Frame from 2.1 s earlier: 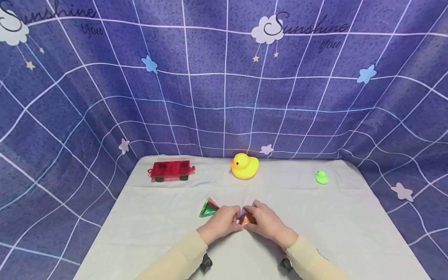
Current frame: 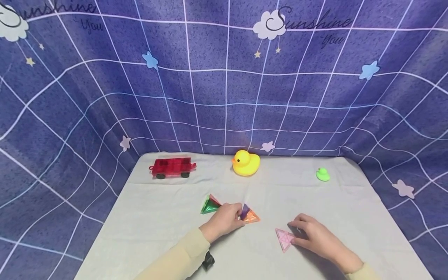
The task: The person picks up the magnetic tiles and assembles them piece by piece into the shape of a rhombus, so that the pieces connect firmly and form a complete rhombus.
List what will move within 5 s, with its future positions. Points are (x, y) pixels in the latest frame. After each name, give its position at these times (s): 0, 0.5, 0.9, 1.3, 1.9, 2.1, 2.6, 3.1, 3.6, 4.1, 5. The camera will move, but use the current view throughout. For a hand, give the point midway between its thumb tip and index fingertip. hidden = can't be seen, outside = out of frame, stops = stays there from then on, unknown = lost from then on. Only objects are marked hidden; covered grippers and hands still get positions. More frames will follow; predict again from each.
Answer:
pink triangular magnetic tile: (284, 239) (283, 239) (285, 238) (284, 229) (268, 218) (265, 216) (256, 212) (254, 211) (255, 211) (255, 212) hidden
left hand: (237, 220) (237, 220) (237, 220) (237, 220) (237, 220) (237, 220) (238, 220) (237, 220) (238, 220) (237, 220) (203, 191)
right hand: (285, 233) (284, 237) (285, 238) (285, 229) (268, 224) (263, 222) (254, 218) (251, 214) (250, 215) (251, 216) (248, 209)

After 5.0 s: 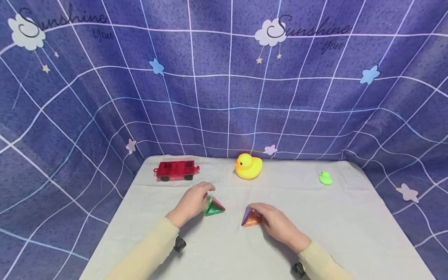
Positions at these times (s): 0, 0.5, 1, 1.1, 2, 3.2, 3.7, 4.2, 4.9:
green and red magnetic tile pyramid: (214, 207) (214, 207) (215, 209) (216, 210) (216, 211) (222, 213) (229, 216) (235, 217) (235, 218)
left hand: (206, 192) (206, 200) (206, 204) (207, 206) (209, 210) (216, 212) (222, 213) (228, 215) (228, 216)
right hand: (250, 211) (252, 213) (255, 215) (257, 217) (252, 222) (247, 219) stops

